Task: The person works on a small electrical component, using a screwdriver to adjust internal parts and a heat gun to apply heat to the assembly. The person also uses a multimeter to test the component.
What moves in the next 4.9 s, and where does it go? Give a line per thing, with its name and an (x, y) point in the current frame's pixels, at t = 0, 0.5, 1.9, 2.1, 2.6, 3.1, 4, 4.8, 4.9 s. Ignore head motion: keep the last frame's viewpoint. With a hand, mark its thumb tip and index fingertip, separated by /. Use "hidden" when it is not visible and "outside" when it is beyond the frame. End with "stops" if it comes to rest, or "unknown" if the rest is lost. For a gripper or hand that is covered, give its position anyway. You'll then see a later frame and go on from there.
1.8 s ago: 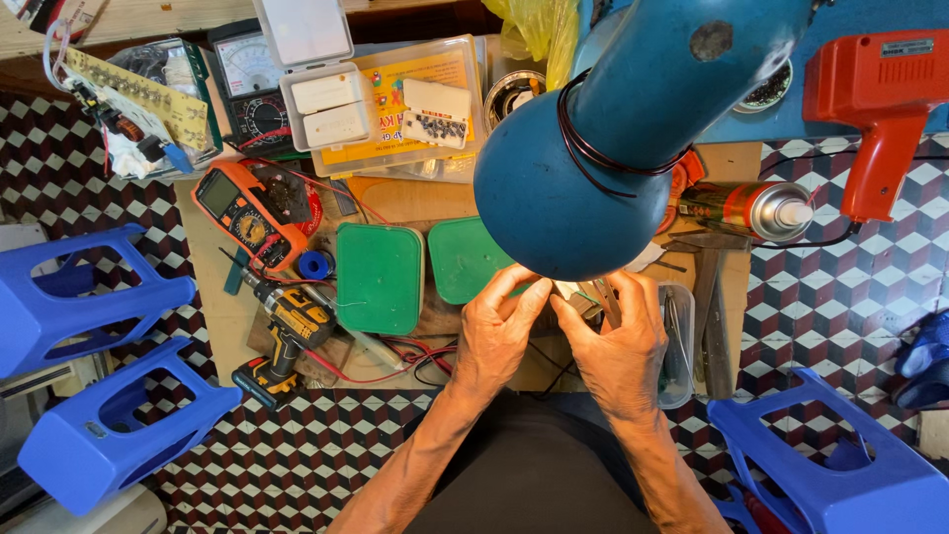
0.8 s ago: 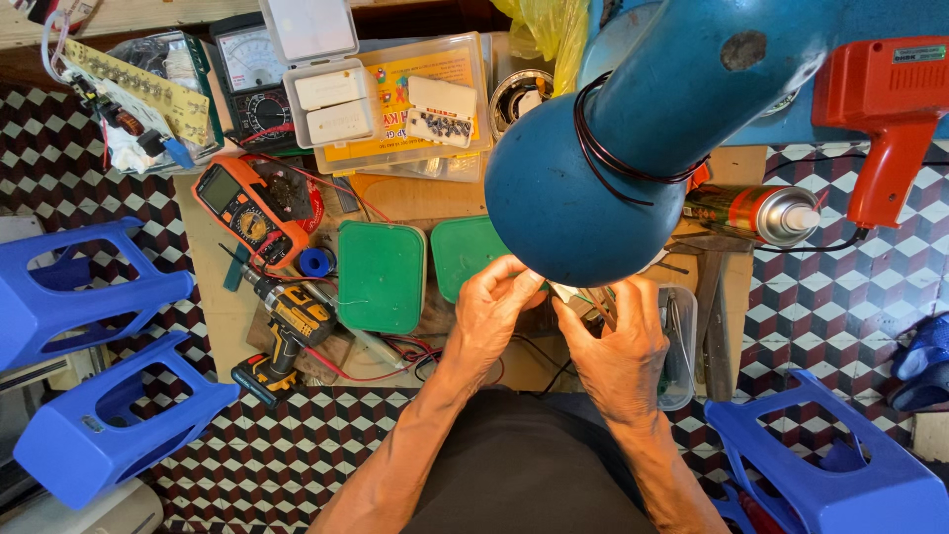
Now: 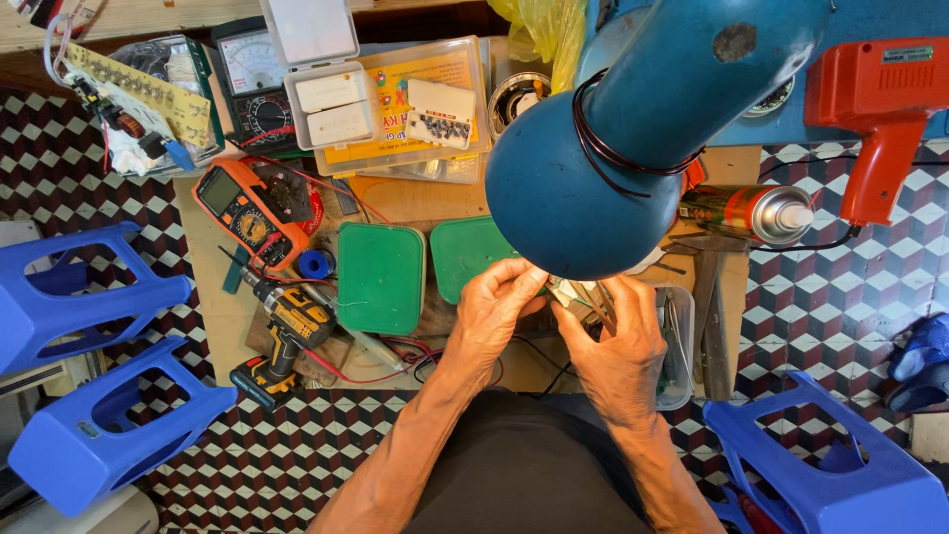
soldering gun transformer assembly with long tip: (578, 298) (589, 297) (576, 305) (574, 305) (576, 303) (577, 302) (582, 303) (553, 290) (535, 289)
metal tweezers: (602, 301) (619, 298) (598, 310) (596, 310) (599, 310) (607, 316) (613, 317) (580, 302) (560, 296)
left hand: (538, 272)/(548, 271) (557, 279)/(558, 261) (547, 289)/(551, 278) (547, 285)/(549, 279) (541, 273)/(549, 273) (544, 281)/(553, 272) (543, 289)/(555, 273) (525, 296)/(519, 264) (508, 290)/(502, 258)
right hand: (557, 306)/(595, 266) (566, 307)/(587, 275) (555, 322)/(595, 284) (554, 324)/(593, 285) (556, 324)/(594, 285) (556, 322)/(596, 284) (560, 321)/(600, 288) (532, 303)/(567, 277) (513, 301)/(549, 278)

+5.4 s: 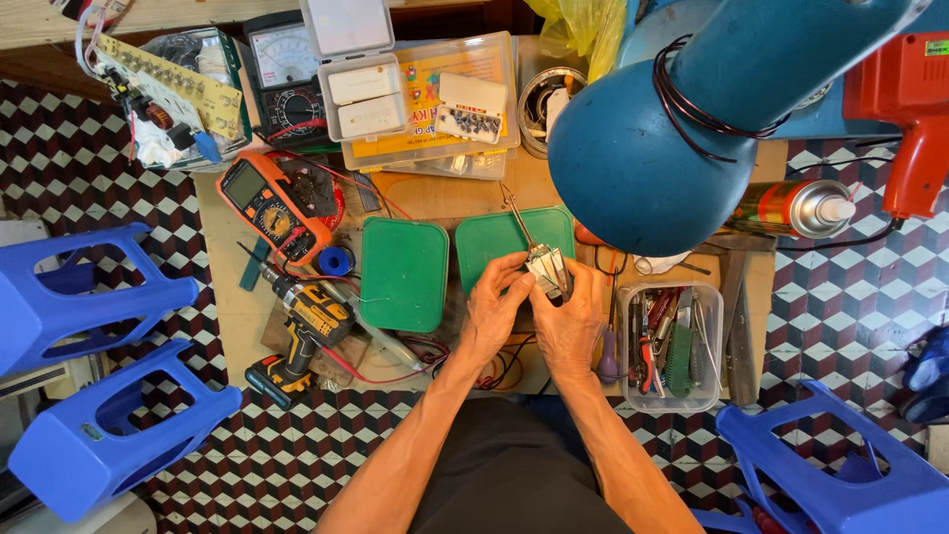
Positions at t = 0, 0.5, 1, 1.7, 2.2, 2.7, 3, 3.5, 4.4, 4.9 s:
metal tweezers: (565, 277) (562, 274) (593, 301) (600, 292) (590, 298) (586, 294) (584, 294) (579, 290) (560, 286) (563, 283)
left hand: (531, 275)/(526, 253) (530, 273)/(519, 252) (537, 272)/(524, 253) (540, 268)/(530, 253) (542, 268)/(532, 252) (546, 272)/(533, 252) (547, 272)/(534, 248) (550, 280)/(534, 248) (541, 266)/(536, 250) (542, 263)/(539, 247)
right hand: (532, 278)/(564, 260) (529, 272)/(561, 254) (577, 297)/(585, 290) (582, 301)/(581, 288) (570, 300)/(561, 306) (567, 294)/(558, 308) (563, 294)/(559, 312) (565, 294)/(561, 305) (549, 290)/(557, 282) (550, 287)/(553, 281)

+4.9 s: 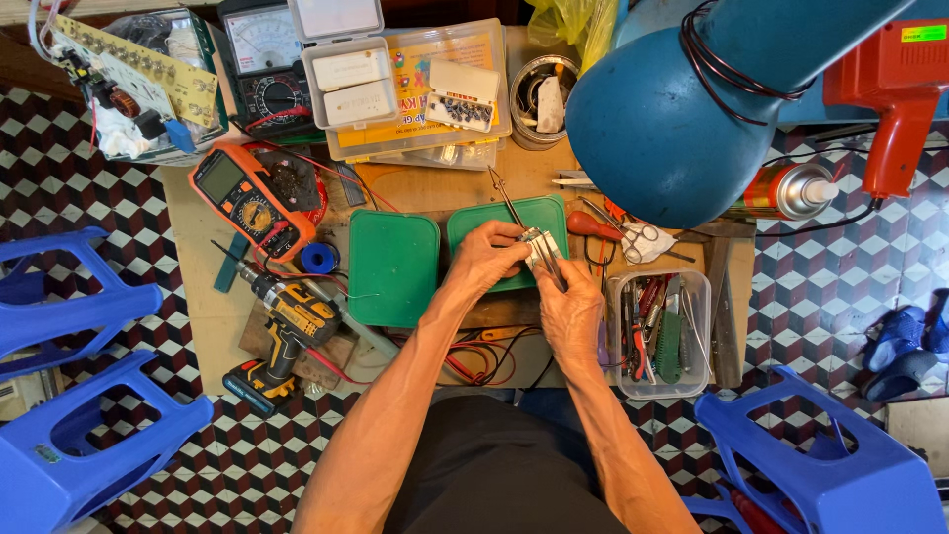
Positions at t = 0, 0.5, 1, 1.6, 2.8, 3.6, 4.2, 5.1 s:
metal tweezers: (550, 266) (553, 264) (563, 269) (581, 250) (566, 250) (621, 241) (585, 254) hidden
left hand: (527, 248)/(522, 233) (527, 252)/(520, 233) (535, 256)/(518, 230) (526, 261)/(519, 234) (532, 262)/(507, 223) (523, 257)/(501, 227) (540, 261)/(506, 225) (533, 255)/(520, 239)
right hand: (537, 269)/(540, 264) (537, 265)/(541, 262) (548, 264)/(549, 258) (548, 253)/(568, 234) (542, 255)/(561, 246) (601, 255)/(608, 248) (591, 276)/(597, 259) (567, 247)/(567, 237)

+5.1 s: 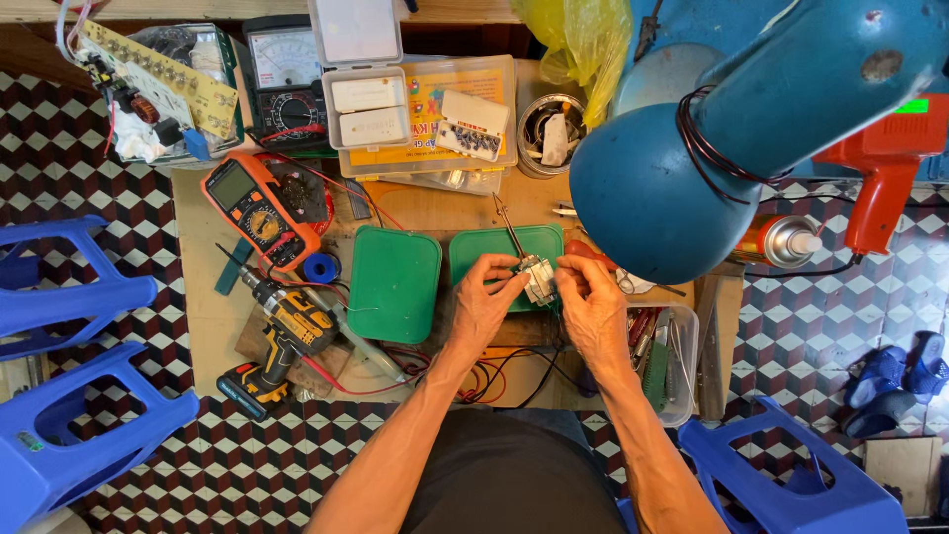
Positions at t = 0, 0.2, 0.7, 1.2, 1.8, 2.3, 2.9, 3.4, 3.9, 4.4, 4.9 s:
left hand: (527, 278)/(515, 261) (527, 279)/(511, 260) (533, 277)/(523, 252) (531, 279)/(526, 254) (538, 282)/(533, 257) (540, 274)/(534, 262) (535, 268)/(530, 258) (535, 266)/(532, 255) (529, 262)/(527, 256) (503, 265)/(509, 257) (512, 269)/(509, 255)
right hand: (561, 274)/(561, 264) (566, 263)/(566, 259) (533, 307)/(529, 309) (539, 270)/(545, 265) (548, 266)/(547, 271) (551, 262)/(546, 264) (551, 260)/(547, 263) (548, 263)/(546, 262) (558, 256)/(555, 259) (544, 290)/(549, 274) (550, 283)/(559, 258)

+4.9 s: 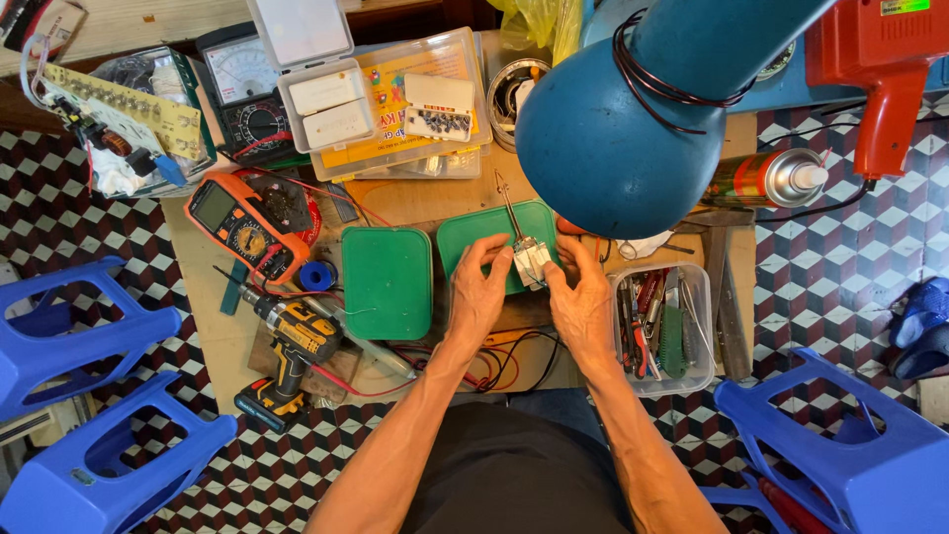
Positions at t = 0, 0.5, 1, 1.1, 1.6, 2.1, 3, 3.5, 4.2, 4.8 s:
soldering gun transformer assembly with long tip: (532, 263) (531, 264) (531, 265) (530, 266) (534, 266) (536, 266) (543, 295) (582, 351) (628, 377) (605, 373)
green-lidded plastic box: (387, 283) (387, 283) (387, 283) (387, 283) (387, 283) (387, 283) (397, 318) (413, 291) (411, 332) (486, 327)
left hand: (509, 252)/(506, 238) (519, 245)/(515, 239) (518, 246)/(520, 239) (520, 245)/(519, 240) (521, 246)/(518, 242) (520, 245)/(518, 241) (386, 325)/(356, 309) (371, 281)/(366, 279) (381, 338)/(393, 325) (487, 333)/(501, 338)
right hand: (548, 261)/(556, 235) (545, 258)/(545, 244) (541, 251)/(538, 233) (541, 251)/(536, 234) (541, 249)/(533, 234) (529, 228)/(545, 242) (520, 308)/(575, 258) (551, 362)/(618, 311) (594, 386)/(675, 341) (570, 380)/(655, 333)

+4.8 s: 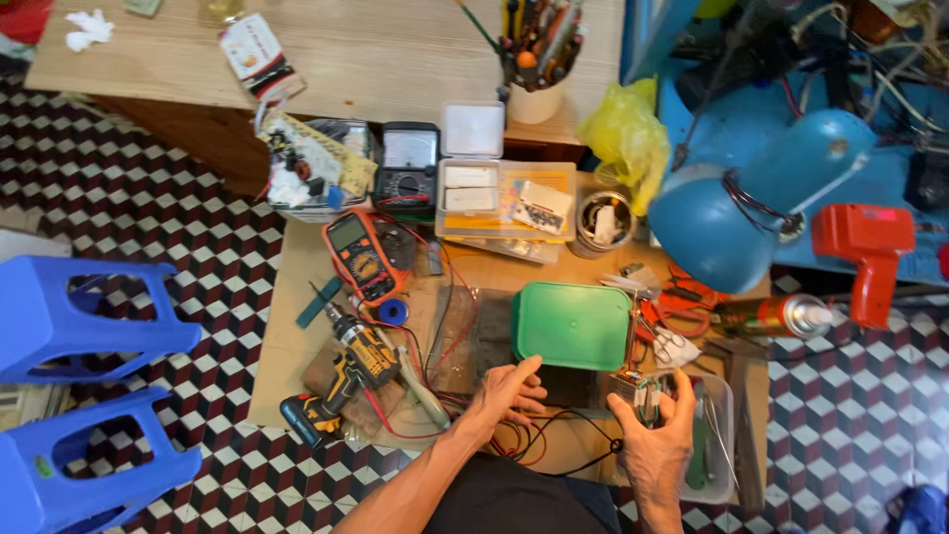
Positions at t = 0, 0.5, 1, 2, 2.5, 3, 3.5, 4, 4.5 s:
soldering gun transformer assembly with long tip: (641, 399) (625, 375) (614, 377) (629, 388) (603, 386) (605, 394) (614, 398) (665, 406) (695, 376)
yellow and black cordless drill: (353, 369) (353, 369) (364, 355) (378, 360) (418, 392) (472, 368) stops
brown rectangular board: (347, 386) (347, 386) (347, 386) (347, 386) (347, 386) (347, 386) (354, 382) (377, 343) (583, 312)
left hand: (531, 367)/(533, 382) (330, 320)/(321, 315) (363, 392)/(339, 374) (377, 401)/(355, 384) (413, 441)/(390, 417) (439, 382)/(421, 370) (365, 377)/(346, 406) (372, 362)/(364, 355) (582, 334)/(573, 336)
right hand: (613, 400)/(680, 371) (599, 385)/(657, 348) (593, 389)/(648, 346) (605, 397)/(659, 354) (583, 398)/(638, 353) (582, 405)/(633, 357) (589, 407)/(638, 362) (640, 414)/(698, 377) (664, 379)/(720, 340)

